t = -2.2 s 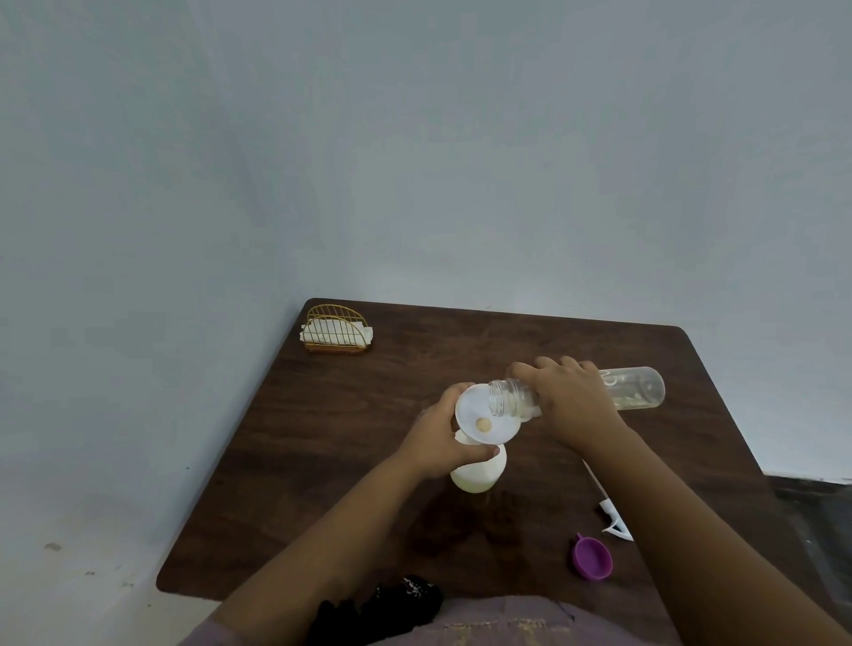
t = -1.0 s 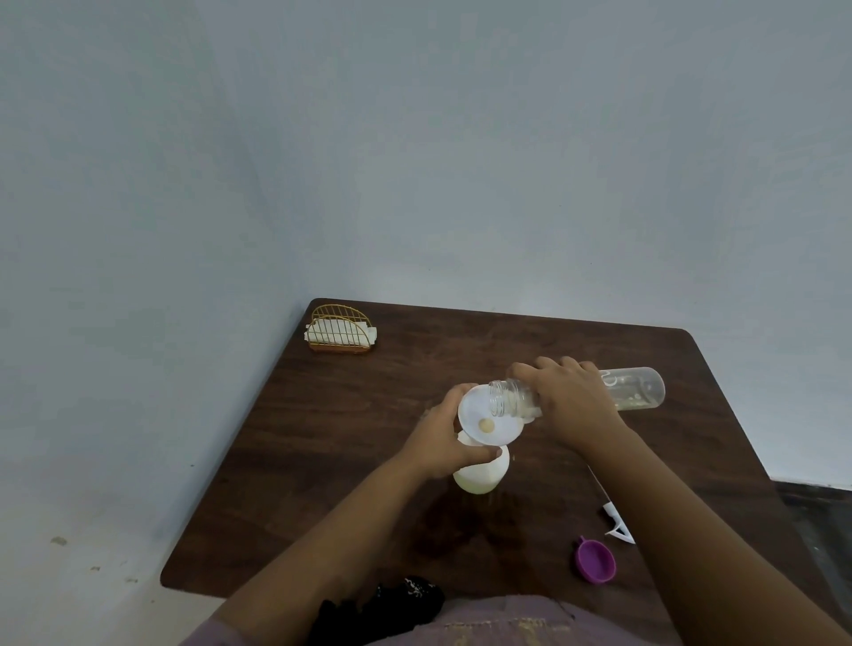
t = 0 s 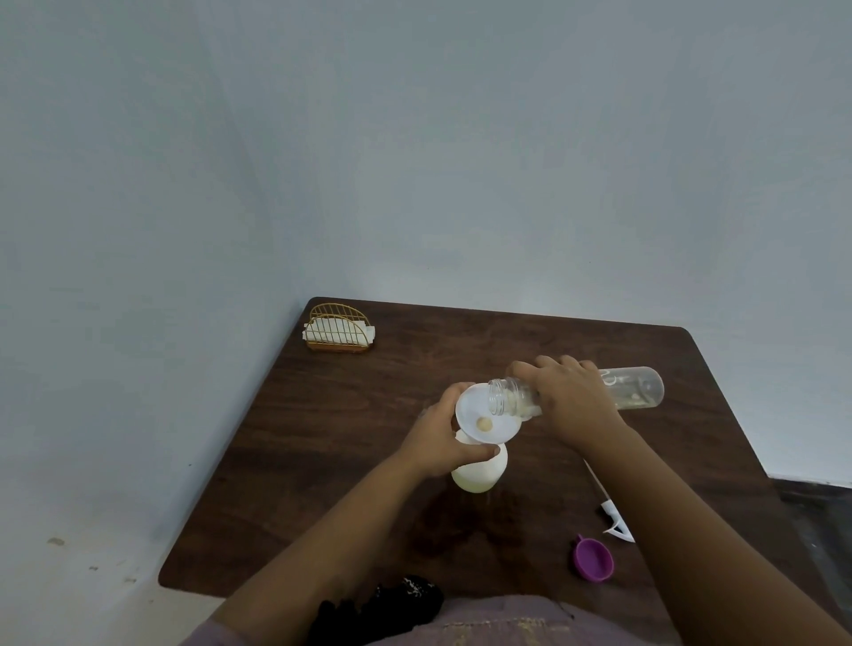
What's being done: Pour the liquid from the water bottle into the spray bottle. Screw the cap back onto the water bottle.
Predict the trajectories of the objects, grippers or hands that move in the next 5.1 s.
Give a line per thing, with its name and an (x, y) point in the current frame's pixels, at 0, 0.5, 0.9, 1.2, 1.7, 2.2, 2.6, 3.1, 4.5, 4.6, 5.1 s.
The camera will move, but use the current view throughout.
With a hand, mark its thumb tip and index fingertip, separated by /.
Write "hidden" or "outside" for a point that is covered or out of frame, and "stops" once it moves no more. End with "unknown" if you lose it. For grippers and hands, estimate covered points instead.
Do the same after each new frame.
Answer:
clear water bottle: (583, 393) (582, 393) (577, 400) (544, 400) (566, 426) (574, 447) (473, 507) (403, 493) (399, 496) (399, 502) (400, 507)
purple bottle cap: (594, 559) (594, 559) (594, 559) (594, 559) (594, 559) (594, 559) (594, 559) (594, 559) (412, 451) (393, 459) (392, 460)
left hand: (497, 449)/(478, 387) (496, 450)/(478, 388) (496, 452)/(477, 389) (501, 455)/(471, 385) (498, 455)/(461, 374) (476, 474)/(442, 385) (454, 554)/(448, 475) (414, 518)/(409, 469) (423, 494)/(423, 450) (422, 496)/(423, 442) (419, 497)/(424, 453)
right hand: (522, 398)/(508, 366) (524, 398)/(509, 367) (519, 406)/(509, 369) (509, 426)/(513, 379) (526, 422)/(547, 370) (550, 427)/(600, 395) (436, 500)/(491, 467) (459, 535)/(499, 497) (393, 467)/(411, 429) (386, 474)/(385, 424) (369, 458)/(416, 443)

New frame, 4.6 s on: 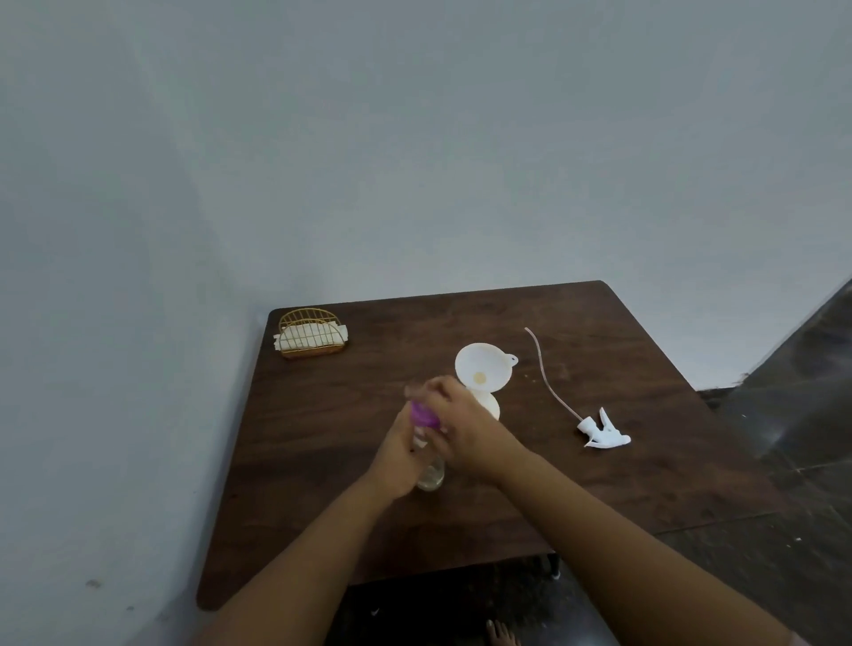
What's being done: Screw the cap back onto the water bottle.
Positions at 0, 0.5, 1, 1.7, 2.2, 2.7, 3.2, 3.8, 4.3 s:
left hand: (448, 444)/(436, 402) (444, 448)/(438, 411) (442, 441)/(428, 404) (432, 443)/(436, 421) (437, 438)/(431, 405) (429, 455)/(421, 408) (437, 448)/(437, 429) (435, 439)/(430, 428) (438, 453)/(435, 433)
right hand: (420, 429)/(409, 388) (402, 419)/(435, 400) (426, 446)/(404, 404) (410, 409)/(424, 397) (401, 416)/(416, 392) (399, 419)/(418, 403) (398, 411)/(423, 402) (397, 407)/(409, 398) (396, 407)/(410, 396)

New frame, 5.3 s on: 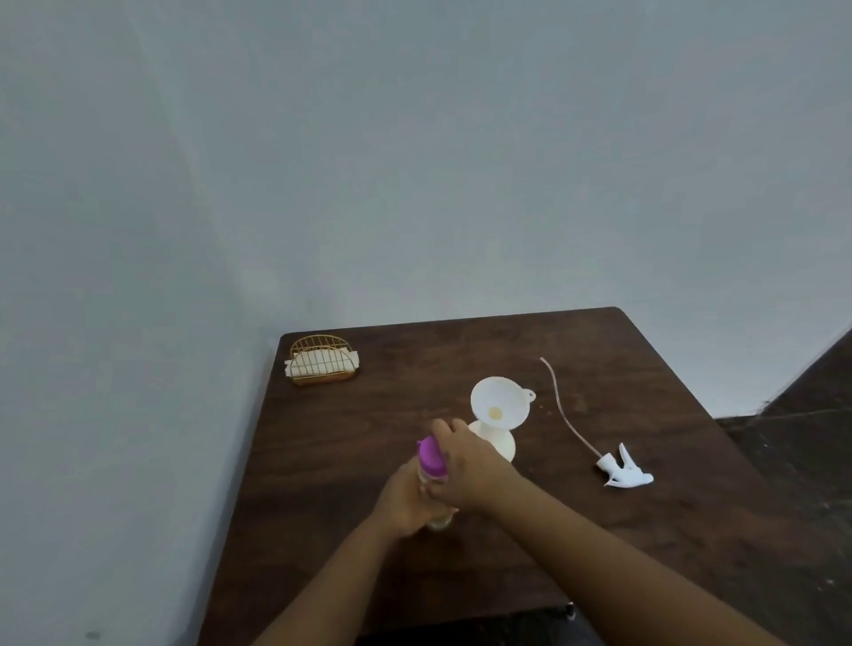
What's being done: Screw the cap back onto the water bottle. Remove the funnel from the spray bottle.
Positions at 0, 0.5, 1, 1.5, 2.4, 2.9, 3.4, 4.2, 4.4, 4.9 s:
clear water bottle: (438, 495) (417, 409) (388, 335) (382, 307) (381, 321) stops
purple bottle cap: (433, 454) (409, 368) (386, 284) (378, 270) (376, 283) stops
left hand: (458, 505)/(446, 461) (434, 412)/(418, 377) (404, 318)/(385, 300) (389, 290)/(375, 279) (387, 302)/(373, 291) (385, 303)/(373, 293) (384, 303)/(371, 294) (381, 309)/(346, 295) (393, 311)/(362, 299) (454, 400)/(444, 384)
right hand: (420, 483)/(424, 429) (406, 396)/(401, 346) (382, 301)/(380, 272) (376, 281)/(373, 256) (374, 294)/(370, 269) (376, 299)/(371, 271) (377, 298)/(367, 272) (390, 293)/(391, 257) (402, 301)/(405, 268) (504, 347)/(507, 336)

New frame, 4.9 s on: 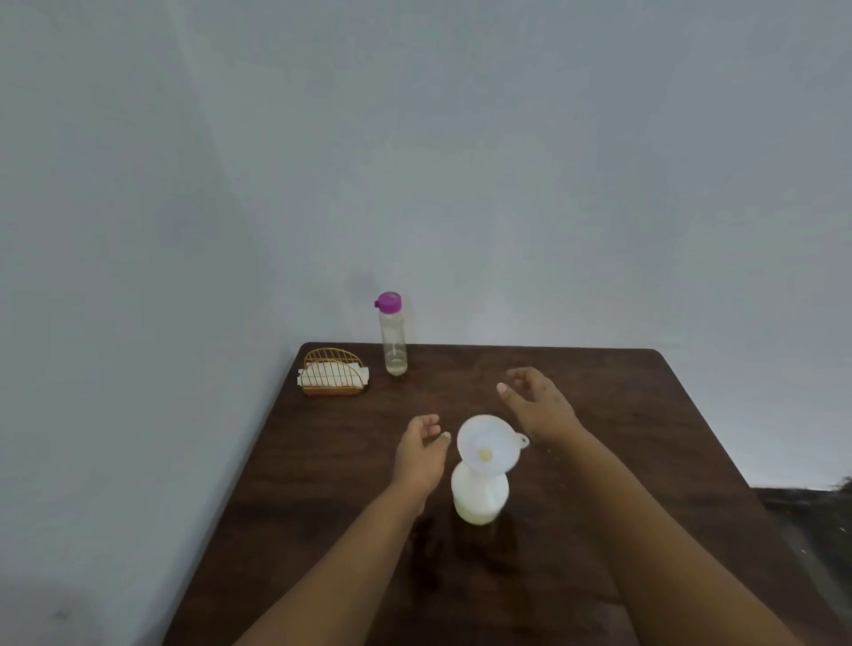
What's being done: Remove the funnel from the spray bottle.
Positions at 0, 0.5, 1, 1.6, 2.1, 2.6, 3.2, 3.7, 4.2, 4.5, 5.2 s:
white plastic funnel: (489, 445) (485, 441) (492, 426) (488, 426) (483, 430) (499, 422) (493, 382) (463, 354) (452, 358) stops
left hand: (442, 434)/(436, 416) (498, 483)/(471, 449) (485, 479)/(468, 449) (484, 479)/(467, 450) (485, 479)/(467, 452) (488, 492)/(470, 455) (475, 381)/(468, 366) (476, 358)/(457, 341) (456, 372)/(442, 342) (459, 374)/(439, 341) (461, 412)/(447, 390)
right hand: (499, 385)/(507, 373) (505, 430)/(505, 425) (512, 420)/(514, 418) (510, 416)/(513, 409) (509, 417)/(510, 409) (523, 416)/(518, 420) (527, 370)/(512, 379) (482, 350)/(478, 347) (459, 365)/(467, 357) (462, 369)/(470, 356) (492, 403)/(496, 382)

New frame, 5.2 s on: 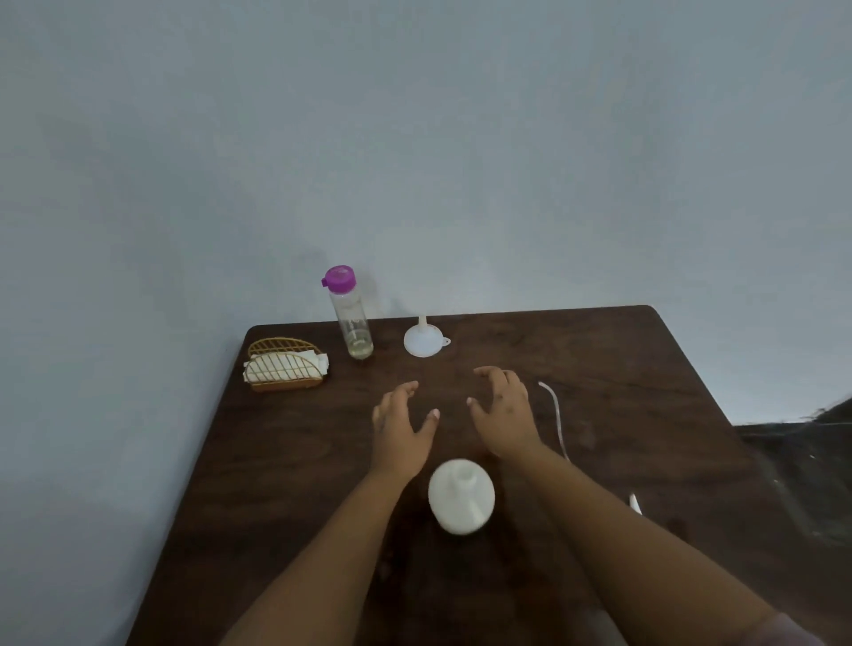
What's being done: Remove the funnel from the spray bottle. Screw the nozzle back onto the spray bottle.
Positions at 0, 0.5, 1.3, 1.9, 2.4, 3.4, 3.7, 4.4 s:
white spray nozzle with tube: (635, 506) (635, 506) (606, 558) (695, 612) (697, 587) (705, 587) (690, 584) (641, 559)
left hand: (434, 411)/(416, 383) (450, 532)/(427, 486) (452, 536)/(421, 480) (453, 494)/(417, 446) (449, 476)/(446, 457) (460, 487)/(450, 456) (462, 487)/(451, 448) (465, 505)/(450, 457)
right hand: (470, 397)/(474, 371) (588, 555)/(611, 503) (562, 556)/(588, 514) (676, 540)/(627, 549) (674, 534)/(633, 536) (678, 531)/(654, 542) (666, 529)/(655, 524) (609, 538)/(631, 493)

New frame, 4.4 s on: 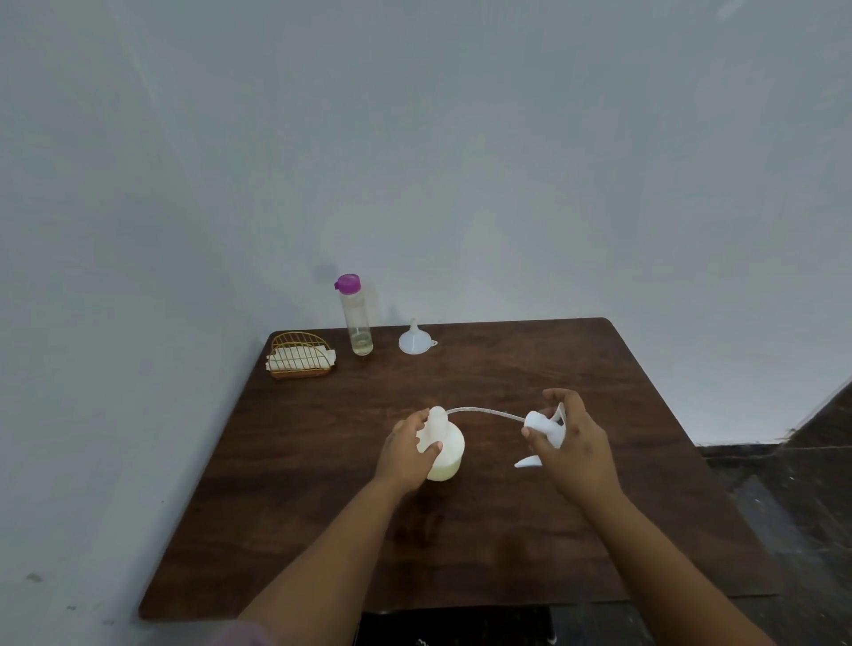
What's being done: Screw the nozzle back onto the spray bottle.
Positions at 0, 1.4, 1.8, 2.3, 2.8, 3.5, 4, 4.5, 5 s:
white spray nozzle with tube: (546, 434) (428, 402) (424, 401) (425, 396) (425, 396) (434, 398) (437, 403) (435, 412) (428, 422)
left hand: (438, 442)/(428, 410) (439, 420)/(442, 416) (437, 427)/(442, 417) (437, 430)/(441, 418) (439, 422)/(443, 414) (443, 421)/(446, 409) (444, 419)/(443, 414) (449, 427)/(447, 410) (445, 433)/(445, 422)
right hand: (528, 429)/(543, 398) (431, 406)/(429, 400) (430, 408)/(428, 402) (430, 410)/(429, 402) (431, 414)/(432, 402) (425, 408)/(438, 401) (428, 399)/(415, 362) (437, 403)/(424, 401) (438, 416)/(436, 409)

